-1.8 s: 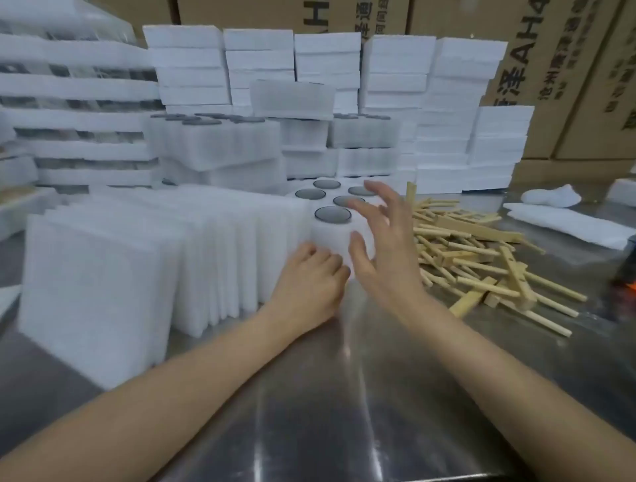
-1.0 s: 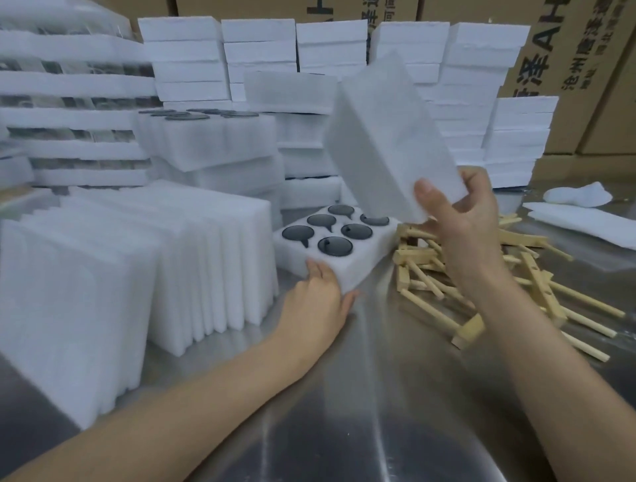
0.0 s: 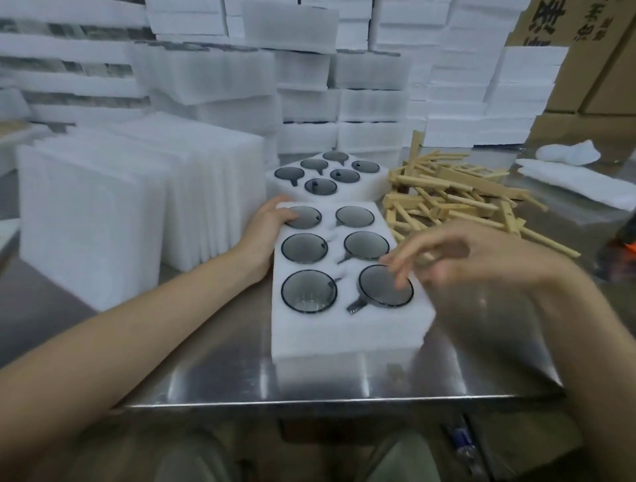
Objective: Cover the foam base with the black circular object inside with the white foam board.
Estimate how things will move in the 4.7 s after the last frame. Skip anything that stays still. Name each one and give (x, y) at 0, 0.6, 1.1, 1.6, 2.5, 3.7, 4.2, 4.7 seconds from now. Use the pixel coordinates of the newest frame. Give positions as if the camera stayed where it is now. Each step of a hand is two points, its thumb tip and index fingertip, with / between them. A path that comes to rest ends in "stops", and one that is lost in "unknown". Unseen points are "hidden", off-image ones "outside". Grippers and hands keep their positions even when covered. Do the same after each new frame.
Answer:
thin white foam sheet: hidden hidden (218, 134) (221, 130) (198, 131) (317, 121) (354, 154) (358, 239)
stack of white foam sheets: (141, 199) (141, 199) (141, 199) (141, 199) (100, 202) hidden hidden (149, 189)
left hand: (299, 218)/(307, 208) (293, 208)/(302, 202) (293, 196)/(309, 204) (263, 186)/(300, 203) (276, 187)/(293, 204) unknown
right hand: (406, 286)/(392, 281) (419, 191)/(408, 183) (259, 148)/(239, 132) (278, 114)/(277, 95) (249, 118)/(230, 106) (422, 156)/(422, 142) (426, 227)/(433, 207) (412, 251)/(414, 230)

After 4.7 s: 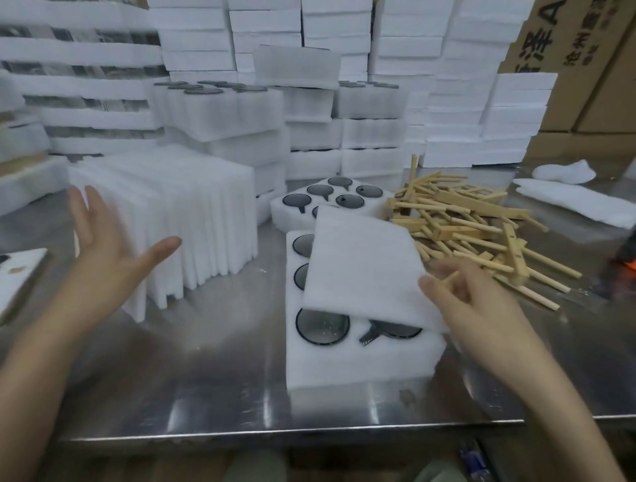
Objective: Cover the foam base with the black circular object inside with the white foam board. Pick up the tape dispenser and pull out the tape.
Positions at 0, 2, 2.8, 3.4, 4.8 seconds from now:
thin white foam sheet: (368, 268) (361, 292) stops
blue and orange tape dispenser: (628, 260) (458, 152) (352, 153) (366, 155) (410, 170)
left hand: (175, 236)/(88, 185) (351, 163)/(383, 199) (295, 165)/(334, 161) (373, 241)/(351, 165) (292, 188)/(289, 155)
right hand: (419, 278)/(420, 257) (453, 198)/(503, 96) (393, 154)/(371, 148) (328, 226)/(390, 160) (449, 221)/(423, 193)

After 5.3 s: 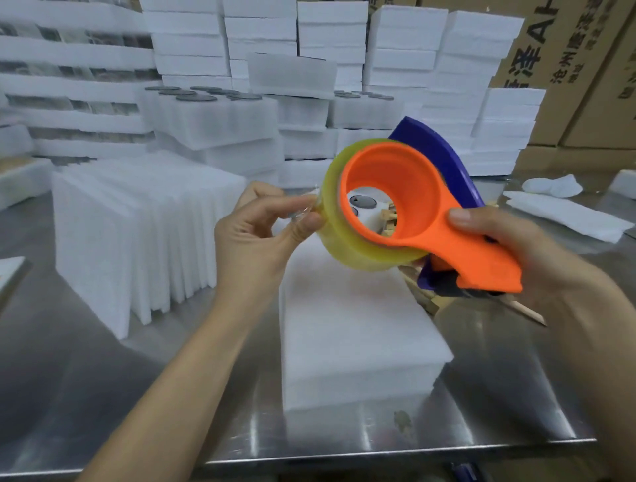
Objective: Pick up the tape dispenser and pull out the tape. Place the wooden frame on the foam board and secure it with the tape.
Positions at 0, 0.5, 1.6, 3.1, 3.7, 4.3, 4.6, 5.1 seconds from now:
thin white foam sheet: (356, 310) (356, 310) (356, 310) (356, 310) (356, 310) (356, 310) (331, 293) (362, 310)
blue and orange tape dispenser: (409, 207) (412, 227) (488, 176) (444, 210) (424, 175) (358, 183) stops
wooden frame with three pegs: hidden hidden hidden hidden hidden hidden (435, 283) (429, 266)
left hand: (324, 213)/(322, 193) (343, 216)/(337, 195) (313, 218)/(337, 228) (303, 212)/(261, 224) (290, 178)/(284, 179) (295, 220)/(289, 209) (264, 236)/(251, 221) (318, 296)/(317, 273)

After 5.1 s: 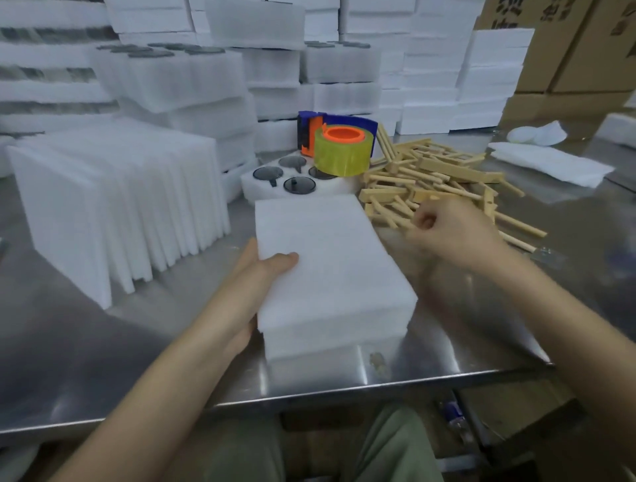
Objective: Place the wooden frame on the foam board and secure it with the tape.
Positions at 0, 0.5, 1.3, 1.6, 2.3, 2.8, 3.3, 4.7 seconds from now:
blue and orange tape dispenser: (338, 143) (338, 143) (338, 143) (338, 143) (346, 139) (378, 54) (400, 9) (416, 188)
wooden frame with three pegs: (407, 221) (420, 158) (321, 242) stops
left hand: (295, 254)/(293, 233) (294, 252)/(292, 231) (294, 249)/(281, 215) (286, 245)/(257, 213) (250, 220)/(235, 208) (267, 82)/(290, 106) (300, 153)/(322, 158) (211, 244)/(226, 248)
right hand: (407, 233)/(412, 236) (405, 176)/(424, 170) (335, 274)/(314, 268) (337, 216)/(330, 228) (356, 122)/(364, 135) (396, 99)/(386, 99) (406, 81)/(392, 46) (427, 190)/(437, 133)

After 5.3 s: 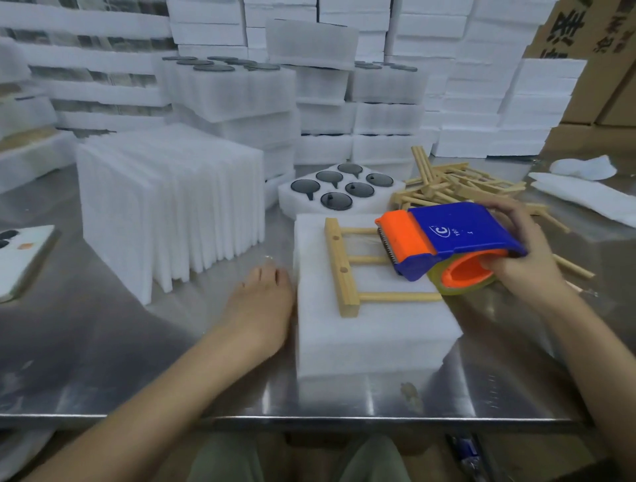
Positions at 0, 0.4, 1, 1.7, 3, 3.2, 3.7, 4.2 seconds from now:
blue and orange tape dispenser: (452, 244) (450, 244) (562, 240) (550, 232) (564, 195) outside (545, 215) (558, 215)
wooden frame with three pegs: (360, 263) (364, 281) (373, 272) (385, 270) stops
left hand: (276, 302)/(281, 285) (358, 239)/(360, 226) (359, 233)/(367, 222) (459, 238)/(446, 252) (457, 223)/(452, 223) (452, 244)/(452, 230) (435, 264)/(434, 259) (447, 257)/(441, 238)
right hand: (472, 255)/(477, 206) (478, 258)/(482, 196) (584, 249)/(591, 189) (581, 231)/(563, 175) (587, 225)/(571, 143) outside (569, 197)/(597, 198) (454, 276)/(448, 244)

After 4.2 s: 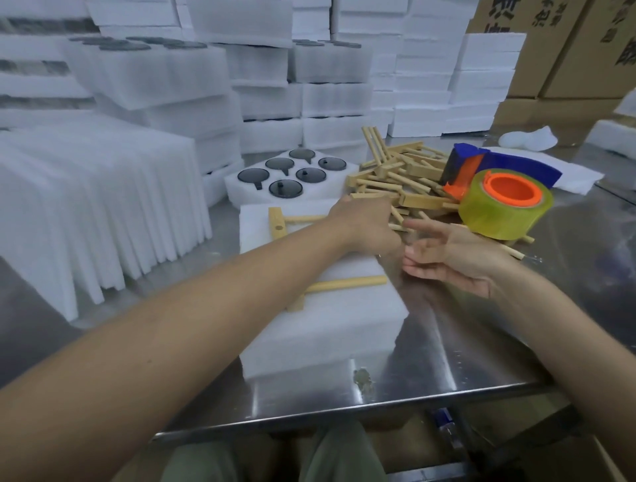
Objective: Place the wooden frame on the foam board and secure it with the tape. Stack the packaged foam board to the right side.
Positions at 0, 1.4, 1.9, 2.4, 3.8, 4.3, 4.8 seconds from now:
white foam base holding six dark glass cups: (320, 348) hidden hidden hidden hidden (402, 139) (390, 139)
thin white foam sheet: (318, 274) (303, 198) (301, 203) (316, 206) hidden (401, 121) (389, 123)
wooden frame with three pegs: (303, 256) (286, 182) (288, 189) (305, 187) hidden (392, 115) (379, 115)
left hand: (397, 237)/(392, 219) (245, 161)/(270, 170) (232, 173)/(264, 195) (231, 178)/(284, 189) unknown
right hand: (405, 256)/(400, 224) (345, 168)/(322, 176) (360, 176)/(329, 182) (337, 170)/(331, 176) unknown

